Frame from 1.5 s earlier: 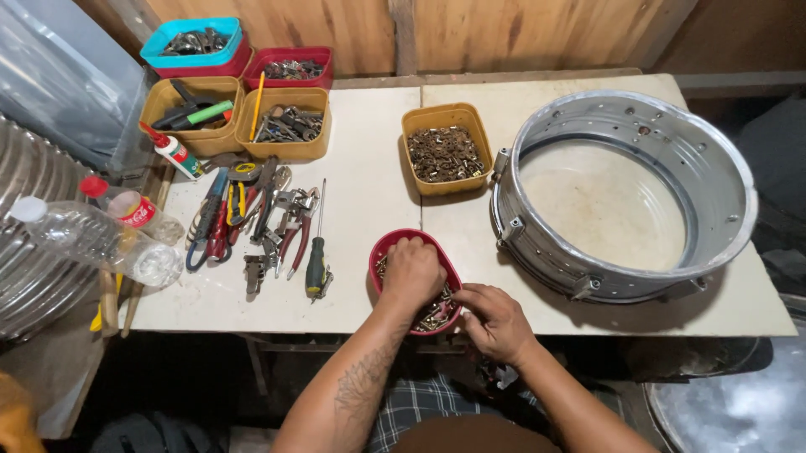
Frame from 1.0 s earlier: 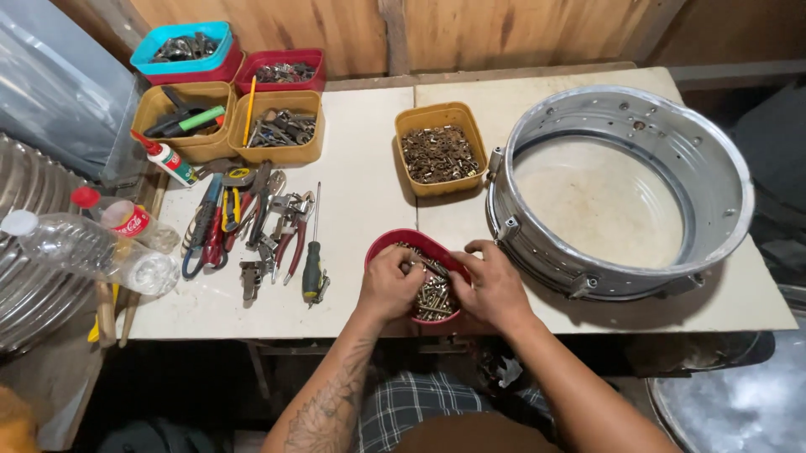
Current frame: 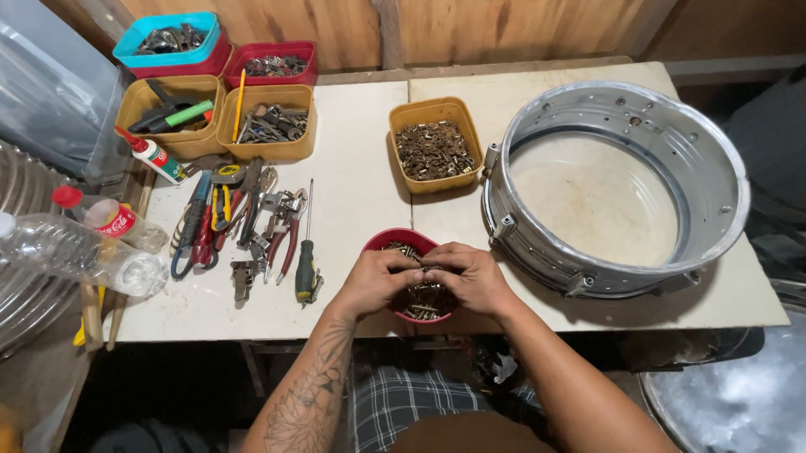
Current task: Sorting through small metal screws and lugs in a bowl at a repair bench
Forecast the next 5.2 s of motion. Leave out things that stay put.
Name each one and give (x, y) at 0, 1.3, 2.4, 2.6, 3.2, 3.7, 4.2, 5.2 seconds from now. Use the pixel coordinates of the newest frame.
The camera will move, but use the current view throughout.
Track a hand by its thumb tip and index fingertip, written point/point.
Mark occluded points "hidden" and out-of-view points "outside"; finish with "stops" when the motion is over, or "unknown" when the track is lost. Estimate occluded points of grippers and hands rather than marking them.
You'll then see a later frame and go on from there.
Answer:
red plastic bowl of screws: (411, 276) (411, 277) (419, 291) stops
left hand: (426, 277)/(424, 268) (404, 256)/(408, 248) (419, 283)/(418, 281) (412, 281)/(414, 279) (417, 276)/(415, 269) stops
right hand: (425, 277)/(422, 262) (438, 291)/(428, 284) (473, 283)/(464, 277) (473, 281)/(464, 276) (453, 279)/(453, 277) (438, 276)/(443, 275) stops

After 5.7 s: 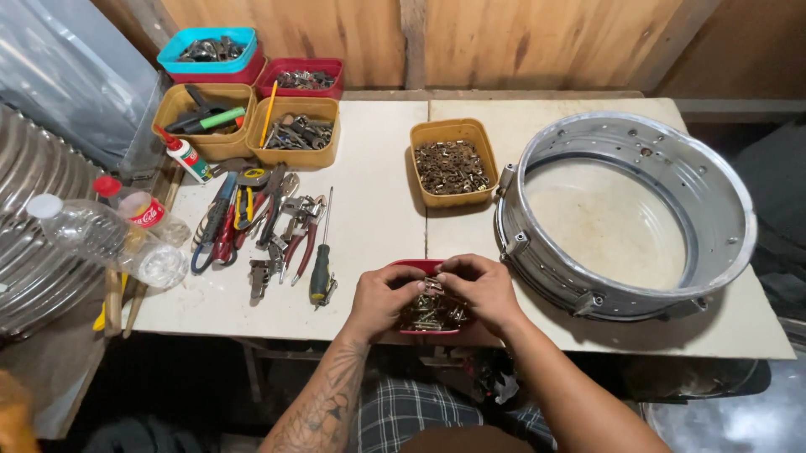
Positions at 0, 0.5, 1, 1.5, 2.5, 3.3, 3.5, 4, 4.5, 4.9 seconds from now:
left hand: (426, 287)/(424, 274) (430, 285)/(426, 275) (429, 286)/(424, 277) (428, 285)/(424, 276) (428, 285)/(423, 277) (429, 293)/(426, 281) (430, 291)/(428, 282) (413, 277)/(413, 275) (418, 279)/(416, 275) (402, 270)/(403, 270)
right hand: (436, 280)/(442, 265) (432, 288)/(437, 272) (429, 291)/(429, 276) (430, 291)/(430, 277) (431, 288)/(429, 278) (435, 280)/(428, 285) (438, 281)/(433, 291) (438, 279)/(435, 275) (437, 284)/(431, 276) (442, 281)/(436, 272)

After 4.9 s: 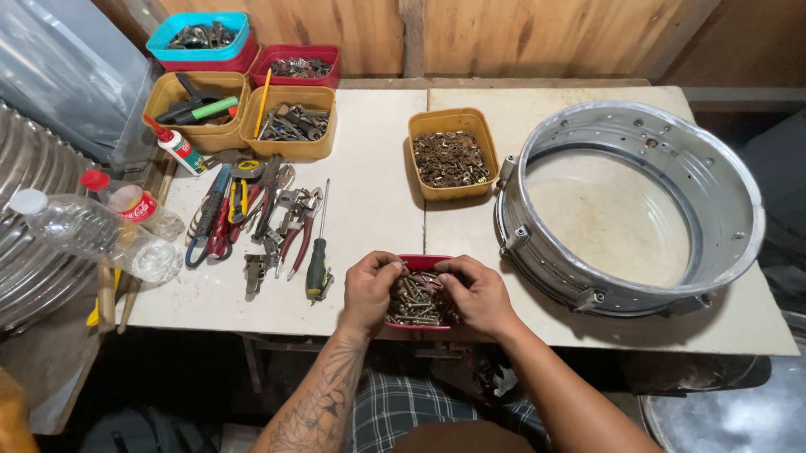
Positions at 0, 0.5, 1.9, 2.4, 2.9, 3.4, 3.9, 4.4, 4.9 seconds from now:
left hand: (401, 266)/(402, 265) (404, 272)/(403, 262) (414, 270)/(413, 272) (412, 279)/(414, 268) (412, 275)/(414, 266) (445, 311)/(443, 302) (455, 307)/(436, 292) (450, 305)/(426, 307) (451, 303)/(432, 280)
right hand: (442, 277)/(436, 267) (452, 269)/(444, 257) (441, 280)/(440, 270) (441, 281)/(440, 271) (442, 281)/(439, 269) (452, 273)/(447, 262) (474, 270)/(472, 264) (502, 286)/(500, 276) (496, 294)/(496, 286)

